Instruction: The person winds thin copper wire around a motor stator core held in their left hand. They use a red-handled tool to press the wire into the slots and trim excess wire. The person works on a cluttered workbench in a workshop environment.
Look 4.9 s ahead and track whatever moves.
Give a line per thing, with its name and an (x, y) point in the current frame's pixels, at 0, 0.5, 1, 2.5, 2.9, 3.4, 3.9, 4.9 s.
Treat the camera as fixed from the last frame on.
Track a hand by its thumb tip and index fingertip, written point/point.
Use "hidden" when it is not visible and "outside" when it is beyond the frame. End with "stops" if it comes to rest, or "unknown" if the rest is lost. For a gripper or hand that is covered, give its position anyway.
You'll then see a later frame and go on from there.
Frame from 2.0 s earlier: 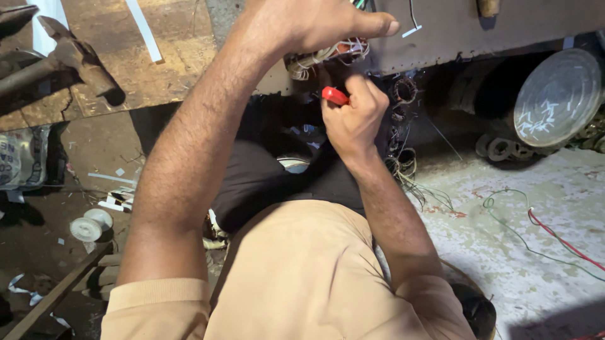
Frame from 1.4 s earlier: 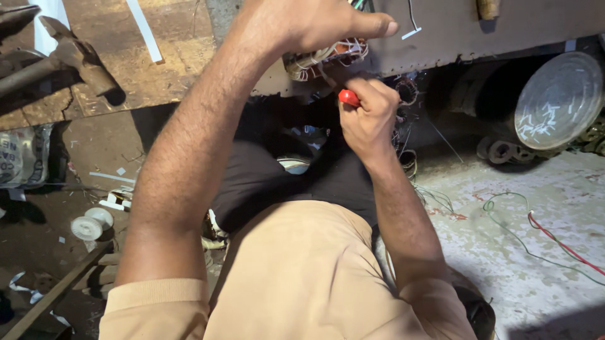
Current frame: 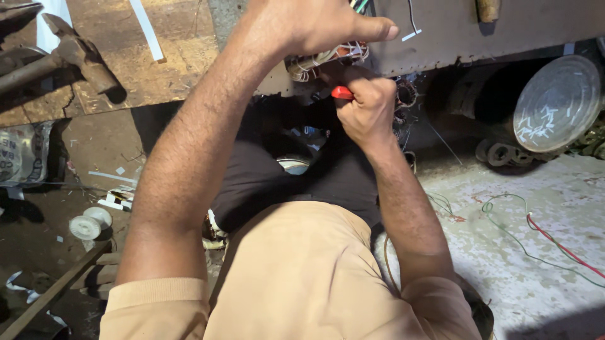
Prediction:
red-handled screwdriver: (342, 93) (355, 97) (341, 90) (318, 112) (317, 108) (344, 135) (359, 129) (348, 120)
left hand: (387, 34)/(341, 33) (387, 30)/(344, 32) (389, 31)/(345, 31) (388, 31)/(351, 26) (388, 29)/(375, 39) (375, 31)/(341, 23) (379, 21)/(349, 18) (380, 27)/(351, 23)
right hand: (340, 80)/(327, 65) (352, 89)/(345, 71) (343, 84)/(330, 65) (329, 118)/(327, 106) (325, 115)/(326, 105) (320, 123)/(332, 108) (344, 123)/(351, 100) (336, 108)/(342, 94)

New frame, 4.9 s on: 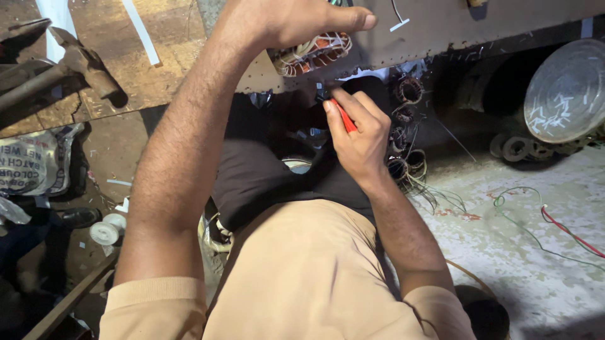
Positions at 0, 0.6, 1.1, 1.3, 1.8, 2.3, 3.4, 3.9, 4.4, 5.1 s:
motor stator with copper windings: (310, 45) (310, 47) (310, 44) (310, 41) (310, 44) (313, 46) (311, 37) (310, 39) (308, 35) (287, 35)
red-handled screwdriver: (341, 114) (330, 109) hidden hidden hidden hidden (347, 126) (343, 125) (335, 136) (326, 149)
left hand: (365, 20)/(339, 20) (366, 23)/(331, 27) (373, 21)/(363, 33) (366, 12)/(339, 17) (367, 18)/(337, 19) (364, 29)/outside (363, 24)/outside (362, 20)/outside (361, 10)/(332, 6) (306, 8)/outside
right hand: (329, 103)/(334, 88) (324, 106)/(328, 96) (315, 96)/(320, 94) (316, 95)/(323, 95) (316, 97)/(323, 97) (315, 95)/(322, 97) (332, 105)/(333, 87) (329, 105)/(331, 89) (320, 97)/(322, 90) (323, 151)/(327, 140)

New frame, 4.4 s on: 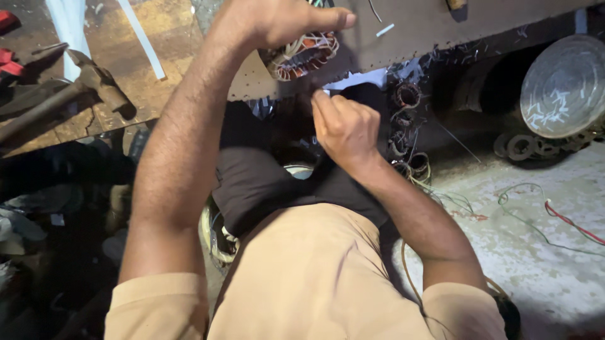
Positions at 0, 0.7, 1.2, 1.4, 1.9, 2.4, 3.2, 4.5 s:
motor stator with copper windings: (300, 47) (280, 48) (278, 51) (278, 54) (282, 54) (288, 53) (277, 46) (277, 50)
red-handled screwdriver: (329, 139) (321, 152) (297, 134) (294, 134) (318, 128) (314, 113) (337, 109) (298, 101)
left hand: (346, 23)/(321, 21) (296, 23)/outside (286, 49)/(270, 12) (288, 57)/(270, 19) (292, 55)/(273, 8) (317, 53)/(290, 1) (279, 15)/outside (290, 42)/(276, 3)
right hand: (313, 103)/(315, 96) (319, 154)/(322, 144) (290, 129)/(293, 92) (287, 130)/(293, 115) (311, 125)/(315, 114) (315, 117)/(316, 108) (323, 105)/(329, 93) (274, 98)/(278, 72)

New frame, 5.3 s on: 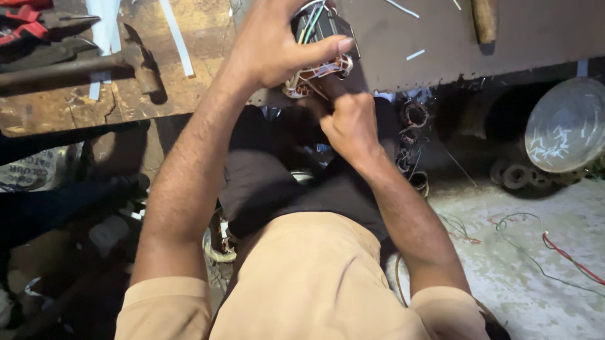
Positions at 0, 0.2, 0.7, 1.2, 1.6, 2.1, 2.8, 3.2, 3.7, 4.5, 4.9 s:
motor stator with copper windings: (317, 52) (317, 49) (318, 52) (312, 47) (315, 44) (314, 48) (322, 45) (326, 49) (327, 43) (310, 46) (316, 51)
red-handled screwdriver: (326, 100) (334, 106) (321, 109) (331, 115) (313, 107) (368, 101) (379, 71) (376, 72) (370, 100) (356, 136) (346, 118)
left hand: (339, 52)/(323, 5) (338, 43)/(316, 10) (336, 50)/(317, 13) (322, 32)/(305, 12) (322, 35)/outside (334, 31)/outside (345, 29)/outside (355, 19)/(328, 2) (357, 25)/outside outside outside
right hand: (306, 98)/(311, 79) (304, 103)/(317, 88) (300, 102)/(312, 75) (294, 108)/(312, 94) (291, 92)/(292, 85) (334, 85)/(350, 96) (352, 57)/(359, 60) (353, 61)/(357, 60) (339, 86)/(348, 82) (339, 134)/(342, 107) (336, 114)/(340, 95)

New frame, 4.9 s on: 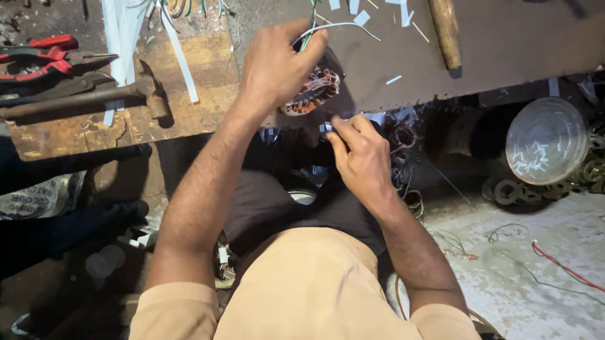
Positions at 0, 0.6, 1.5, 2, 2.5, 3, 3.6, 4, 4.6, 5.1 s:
motor stator with copper windings: (308, 79) (312, 84) (318, 88) (319, 83) (313, 68) (328, 75) (331, 84) (331, 80) (328, 79) (325, 78)
red-handled screwdriver: (337, 138) (328, 131) hidden hidden (359, 163) (353, 162) (351, 140) (355, 142) (362, 146) (323, 134)
left hand: (322, 33)/(313, 34) (334, 47)/(321, 41) (341, 51)/(324, 49) (335, 42)/(322, 39) (327, 71)/(295, 25) (352, 53)/(337, 33) (372, 45)/(351, 42) (369, 37)/(347, 49) (363, 34)/(340, 55) (362, 38)/(346, 41)
right hand: (328, 134)/(331, 117) (333, 135)/(331, 131) (332, 135)/(336, 135) (334, 137)/(338, 128) (348, 159)/(349, 141) (342, 158)/(345, 141) (345, 134)/(348, 130) (344, 132)/(346, 132) (355, 146)/(351, 139) (327, 125)/(326, 117)

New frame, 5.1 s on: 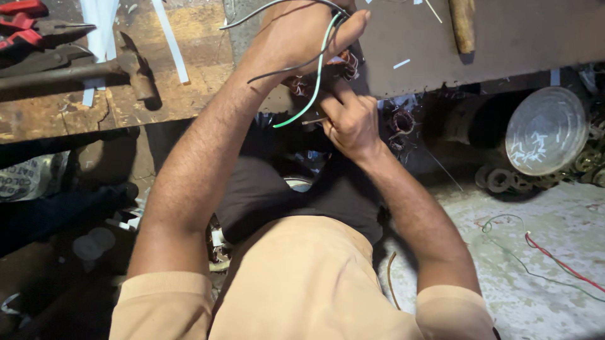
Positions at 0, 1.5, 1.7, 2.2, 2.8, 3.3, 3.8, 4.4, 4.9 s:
motor stator with copper windings: (323, 59) (296, 62) (320, 73) (311, 71) (302, 67) (301, 67) (302, 69) stops
red-handled screwdriver: (320, 120) (348, 156) (344, 159) (350, 143) (304, 164) (432, 144) (326, 134) hidden hidden
left hand: (366, 15)/(347, 18) (304, 67)/outside (349, 92)/(349, 23) (344, 22)/(325, 21) (316, 5)/(303, 5) (316, 9)/(307, 5) (316, 5)/(310, 5) (325, 14)/(317, 7) (328, 14)/(318, 9)
right hand: (323, 111)/(323, 103) (331, 146)/(333, 140) (328, 150)/(332, 145) (325, 140)/(340, 100) (315, 154)/(295, 138) (403, 134)/(435, 103) (318, 129)/(321, 112) (313, 126)/(315, 123) (309, 125)/(313, 122)

